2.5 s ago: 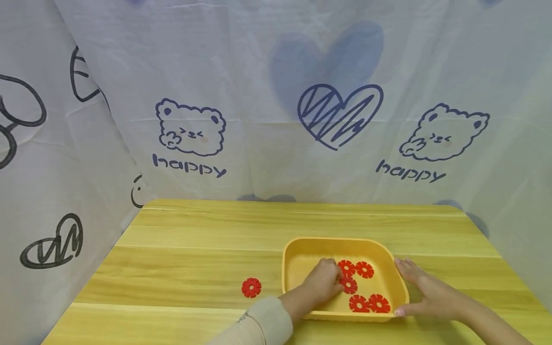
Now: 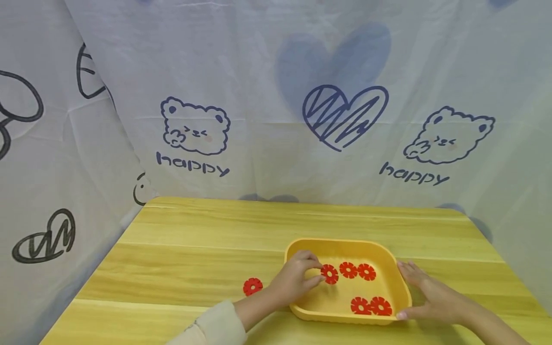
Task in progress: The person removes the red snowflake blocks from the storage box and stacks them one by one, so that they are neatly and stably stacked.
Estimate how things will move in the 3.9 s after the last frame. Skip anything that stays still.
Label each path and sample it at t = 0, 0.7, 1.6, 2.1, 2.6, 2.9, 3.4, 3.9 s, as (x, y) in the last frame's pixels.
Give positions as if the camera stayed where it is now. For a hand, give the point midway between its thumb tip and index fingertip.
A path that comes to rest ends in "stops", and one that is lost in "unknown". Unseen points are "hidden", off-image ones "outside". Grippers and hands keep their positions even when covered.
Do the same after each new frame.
red snowflake block: (329, 274) (314, 269) (295, 269) (279, 268) (266, 269) (260, 272) (254, 280) (254, 285)
left hand: (319, 268) (305, 265) (286, 265) (271, 264) (258, 266) (254, 268) (248, 275) (246, 279)

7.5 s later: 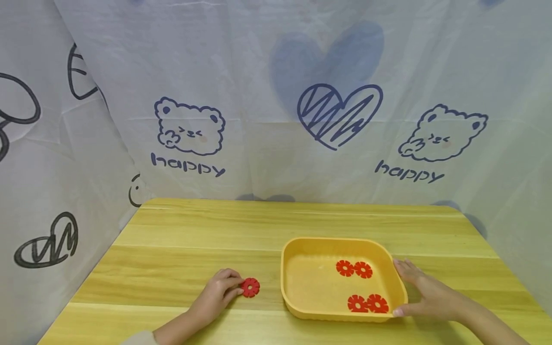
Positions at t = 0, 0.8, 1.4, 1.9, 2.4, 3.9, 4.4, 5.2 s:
left hand: (244, 281) (243, 275) (244, 261) (253, 258) (267, 260) (317, 257) (331, 257) (338, 255)

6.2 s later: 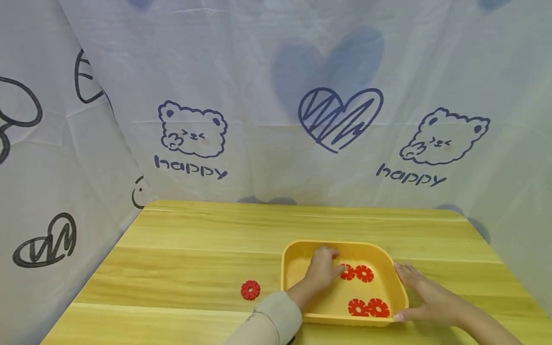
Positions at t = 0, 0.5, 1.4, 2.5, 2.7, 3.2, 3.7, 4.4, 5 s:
red snowflake block: (347, 272) (347, 272) (345, 271) (337, 264) (337, 266) (335, 268) (329, 273) (316, 268) (302, 272)
left hand: (336, 258) (332, 263) (332, 268) (328, 258) (327, 259) (326, 262) (319, 266) (306, 263) (292, 268)

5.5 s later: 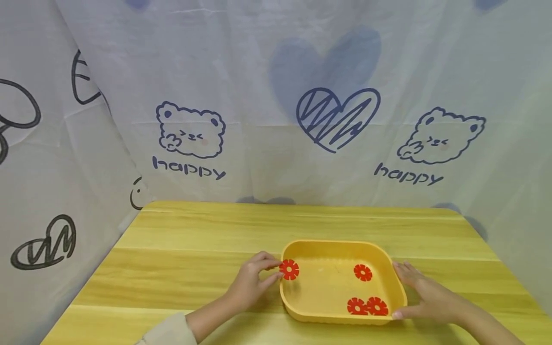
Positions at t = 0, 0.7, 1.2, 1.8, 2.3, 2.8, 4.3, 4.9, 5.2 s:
red snowflake block: (289, 269) (269, 270) (259, 276) (253, 283) (250, 287) stops
left hand: (280, 265) (261, 266) (253, 271) (246, 278) (243, 282) stops

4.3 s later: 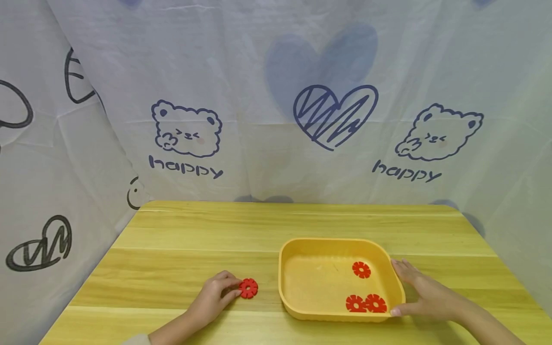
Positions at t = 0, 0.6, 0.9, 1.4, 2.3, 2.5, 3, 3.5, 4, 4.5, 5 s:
left hand: (242, 282) (242, 282) (241, 282) (241, 282) (243, 282) (242, 282) (240, 268) (250, 261) (264, 257) (281, 256) (301, 259)

